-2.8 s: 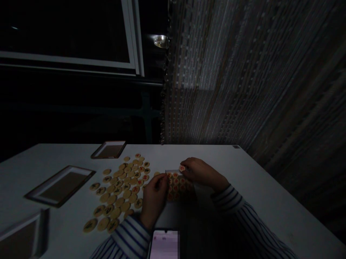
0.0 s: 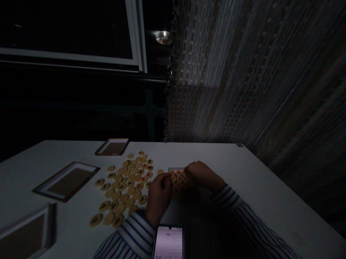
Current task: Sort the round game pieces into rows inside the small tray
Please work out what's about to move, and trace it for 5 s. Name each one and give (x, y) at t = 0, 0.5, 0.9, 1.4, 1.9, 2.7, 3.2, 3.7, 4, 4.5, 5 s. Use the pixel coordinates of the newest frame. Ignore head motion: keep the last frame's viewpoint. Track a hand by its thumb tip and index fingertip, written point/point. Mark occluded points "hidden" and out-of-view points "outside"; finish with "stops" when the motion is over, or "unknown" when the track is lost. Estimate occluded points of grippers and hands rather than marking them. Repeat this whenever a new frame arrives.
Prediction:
left hand: (169, 178)/(171, 175) (169, 178)/(171, 176) (169, 178)/(171, 175) (170, 178)/(172, 175) (170, 178)/(171, 175) (170, 178)/(171, 175) (169, 179)/(171, 175) (169, 184)/(170, 177) (170, 185)/(172, 179) (171, 185)/(172, 179) (156, 171)/(156, 166)
right hand: (187, 173)/(190, 175) (190, 174)/(189, 176) (191, 178)/(189, 179) (190, 179)/(188, 179) (190, 179)/(189, 178) (196, 176)/(192, 178) (194, 167)/(189, 165) (199, 180)/(194, 175) (198, 180)/(190, 178) (198, 182)/(190, 176) (201, 179)/(197, 173)

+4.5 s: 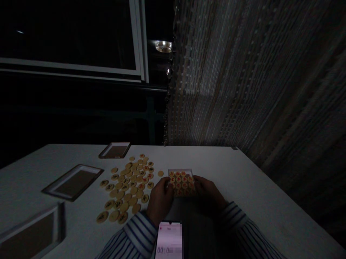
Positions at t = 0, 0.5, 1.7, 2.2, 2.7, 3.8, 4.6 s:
round wooden piece with red character: (150, 176) (150, 176) (150, 176) (149, 176) (150, 174) (157, 181) (179, 178)
left hand: (171, 184)/(172, 179) (158, 171)/(157, 167) (139, 182)/(143, 176) (138, 181)/(143, 177) (136, 179)/(141, 174) (155, 181)/(159, 176) (177, 176)/(180, 173)
right hand: (196, 181)/(188, 176) (198, 179)/(195, 174) (154, 176)/(152, 176) (152, 177)/(148, 176) (150, 176)/(149, 173) (159, 185)/(155, 178) (181, 182)/(177, 175)

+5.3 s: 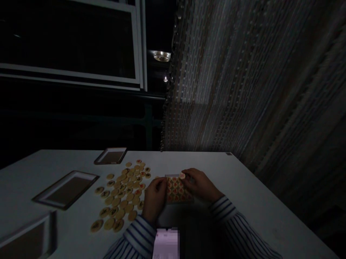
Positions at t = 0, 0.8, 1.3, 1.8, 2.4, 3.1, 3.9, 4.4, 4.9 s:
right hand: (184, 180)/(181, 174) (188, 180)/(186, 176) stops

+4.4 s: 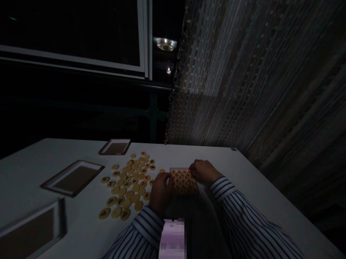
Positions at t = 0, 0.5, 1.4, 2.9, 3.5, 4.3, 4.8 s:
left hand: (171, 177)/(173, 176) (171, 177)/(174, 176) (171, 178)/(174, 177) (175, 183)/(176, 180) (175, 183)/(175, 178) (158, 172)/(159, 170) (144, 184)/(147, 181)
right hand: (193, 171)/(190, 171) (194, 171)/(190, 171) (193, 171)/(191, 171) (199, 185)/(190, 176) (201, 181)/(196, 173) (203, 178)/(198, 175) (188, 179)/(183, 176)

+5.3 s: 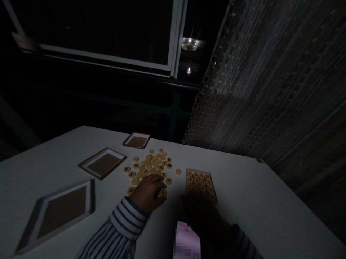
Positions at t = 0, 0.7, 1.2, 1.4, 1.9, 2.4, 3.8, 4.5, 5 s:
round wooden piece with black character: (163, 193) (163, 193) (166, 189) (168, 186) (171, 183) (172, 183) (194, 180) (202, 186) (204, 189)
left hand: (164, 197)/(168, 188) (163, 196)/(166, 189) (167, 192)/(171, 184) (168, 189)/(170, 182) (174, 187)/(172, 180) (177, 187)/(174, 181) (198, 181)/(193, 177) (203, 185)/(203, 181) (204, 188)/(203, 186)
right hand: (188, 205)/(181, 198) (187, 209)/(179, 199) (188, 209)/(180, 200) (188, 209)/(180, 200) (190, 202)/(184, 194) (193, 196)/(187, 191) (203, 188)/(195, 184) (207, 190)/(202, 186) (203, 191)/(199, 189)

